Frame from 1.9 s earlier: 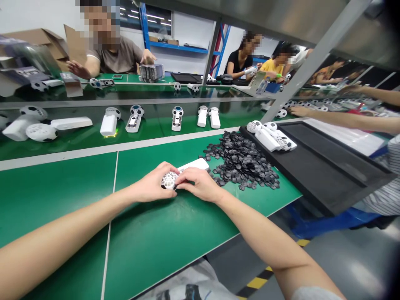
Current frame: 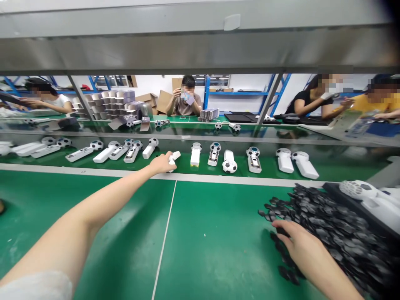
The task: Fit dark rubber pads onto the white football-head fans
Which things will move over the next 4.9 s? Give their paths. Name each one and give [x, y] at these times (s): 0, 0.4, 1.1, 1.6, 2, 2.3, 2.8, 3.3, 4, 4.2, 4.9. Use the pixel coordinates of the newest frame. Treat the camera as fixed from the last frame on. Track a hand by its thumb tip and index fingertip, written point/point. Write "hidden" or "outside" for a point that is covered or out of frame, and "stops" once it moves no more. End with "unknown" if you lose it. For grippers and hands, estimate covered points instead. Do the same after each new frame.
white football-head fan: [172, 158] [194, 199] [214, 220] [227, 232] [231, 230] [231, 228] [227, 225] [223, 221] [224, 219] [226, 221] [229, 220]
dark rubber pad: hidden hidden [254, 230] [256, 229] [245, 241] [239, 235] [229, 232] [220, 228] [217, 224] [217, 225] hidden
dark rubber pad: hidden hidden hidden hidden hidden hidden [265, 213] [257, 227] [242, 235] [236, 238] [226, 240]
left hand: [176, 166]/[172, 157] [181, 208]/[202, 200] [226, 248]/[212, 215] [233, 243]/[231, 207] [241, 244]/[237, 208] [242, 242]/[238, 212] [222, 230]/[233, 209] [214, 218]/[239, 213] [236, 247]/[235, 211] [237, 246]/[236, 214] [237, 250]/[237, 216]
right hand: [280, 233]/[272, 226] [260, 231]/[258, 235] [258, 235]/[250, 229] [254, 232]/[254, 230] [247, 243]/[246, 242] [240, 240]/[247, 231] [265, 215]/[265, 216] [257, 230]/[255, 227] [236, 242]/[230, 242] [234, 238]/[237, 220] [275, 239]/[274, 237]

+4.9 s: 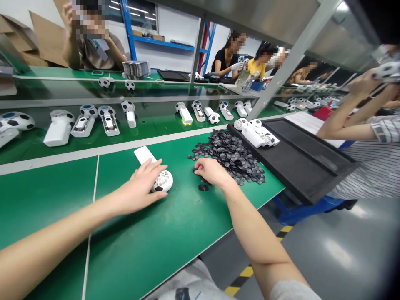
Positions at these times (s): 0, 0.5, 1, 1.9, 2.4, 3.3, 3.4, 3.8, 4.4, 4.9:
dark rubber pad: [159, 189] [150, 188] hidden hidden hidden hidden hidden hidden hidden hidden
dark rubber pad: [195, 170] [179, 169] [167, 186] [166, 188] hidden hidden hidden hidden hidden hidden
dark rubber pad: hidden hidden hidden hidden [189, 160] [166, 176] [166, 178] [162, 186] [160, 191] [159, 190]
left hand: [168, 192]/[168, 167] [160, 194]/[170, 174] [168, 194]/[171, 175] [161, 193]/[170, 177] [164, 194]/[159, 176] [149, 197]/[160, 178] [149, 197]/[160, 178] [152, 196]/[159, 178] [161, 194]/[160, 180] [160, 193]/[161, 182]
right hand: [197, 172]/[196, 171] [180, 172]/[175, 170] [171, 186]/[168, 187] [192, 156]/[190, 152] [192, 163]/[191, 164] [169, 181]/[161, 177] [169, 183]/[161, 181] [169, 188]/[160, 187] [163, 190]/[162, 189] [161, 191]/[164, 191]

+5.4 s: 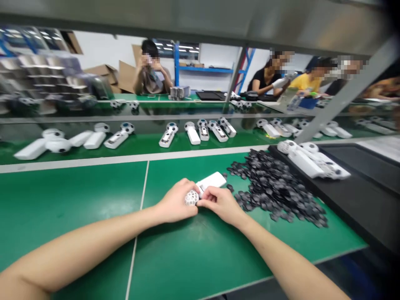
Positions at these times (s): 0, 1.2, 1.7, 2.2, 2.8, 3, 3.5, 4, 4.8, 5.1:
white football-head fan: [201, 190] [222, 137] stops
white football-head fan: [69, 142] [78, 140] [105, 163] [143, 195] [191, 194] [200, 188] [201, 188] [202, 188] [194, 186] [194, 185]
dark rubber pad: hidden hidden hidden hidden [219, 182] [218, 181] [203, 194] [203, 194] [190, 193] [189, 192]
left hand: [194, 208]/[200, 195] [112, 134]/[104, 129] unknown
right hand: [196, 201]/[203, 203] [225, 183]/[223, 179] [220, 180]/[213, 174] [218, 181]/[216, 182] [218, 184]/[218, 182] [219, 181]/[215, 181] [204, 196]/[208, 195] [204, 194]/[206, 178] [223, 193]/[222, 195] [218, 184]/[212, 182]

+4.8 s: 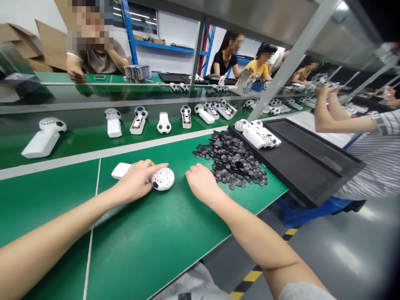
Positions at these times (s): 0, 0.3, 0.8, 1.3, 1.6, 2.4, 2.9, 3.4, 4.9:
white football-head fan: [155, 178] [155, 177] [154, 175] [157, 177] [157, 179] [160, 176] [160, 175] [160, 174] [164, 182]
dark rubber pad: hidden [181, 170] [168, 182] [169, 187] [166, 190] [154, 193] [154, 193] hidden hidden
dark rubber pad: hidden hidden hidden hidden [196, 171] [177, 177] [169, 191] [167, 189] [148, 194]
left hand: [148, 181]/[167, 166] [152, 183]/[168, 165] [171, 187]/[166, 169] [171, 196]/[170, 173] [172, 199]/[173, 175] [164, 198]/[173, 176] [166, 198]/[173, 177] [169, 194]/[172, 178] [151, 198]/[163, 176]
right hand: [190, 177]/[190, 180] [182, 171]/[177, 170] [169, 182]/[172, 180] [193, 173]/[195, 170] [196, 176]/[193, 172] [180, 176]/[175, 175] [172, 190]/[171, 189] [168, 189]/[172, 187] [187, 167]/[182, 164]

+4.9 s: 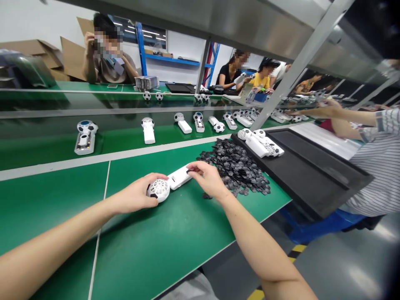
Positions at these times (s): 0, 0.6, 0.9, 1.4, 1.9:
dark rubber pad: [189, 172] [168, 192] stops
left hand: [157, 200]/[168, 180] [168, 199]/[169, 183] [168, 195]/[169, 182] [166, 200]/[168, 182] [166, 199]/[169, 182]
right hand: [191, 172]/[186, 169] [170, 194]/[169, 193] [168, 192]/[169, 192] [169, 198]/[167, 199] [170, 196]/[166, 195]

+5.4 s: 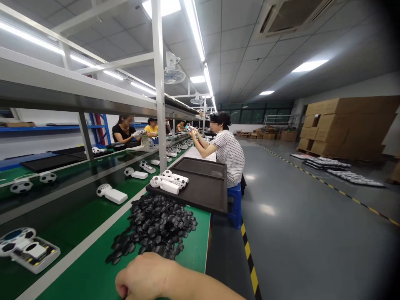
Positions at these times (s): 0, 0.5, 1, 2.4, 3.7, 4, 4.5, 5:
right hand: outside/[129, 299] outside outside outside outside outside outside outside

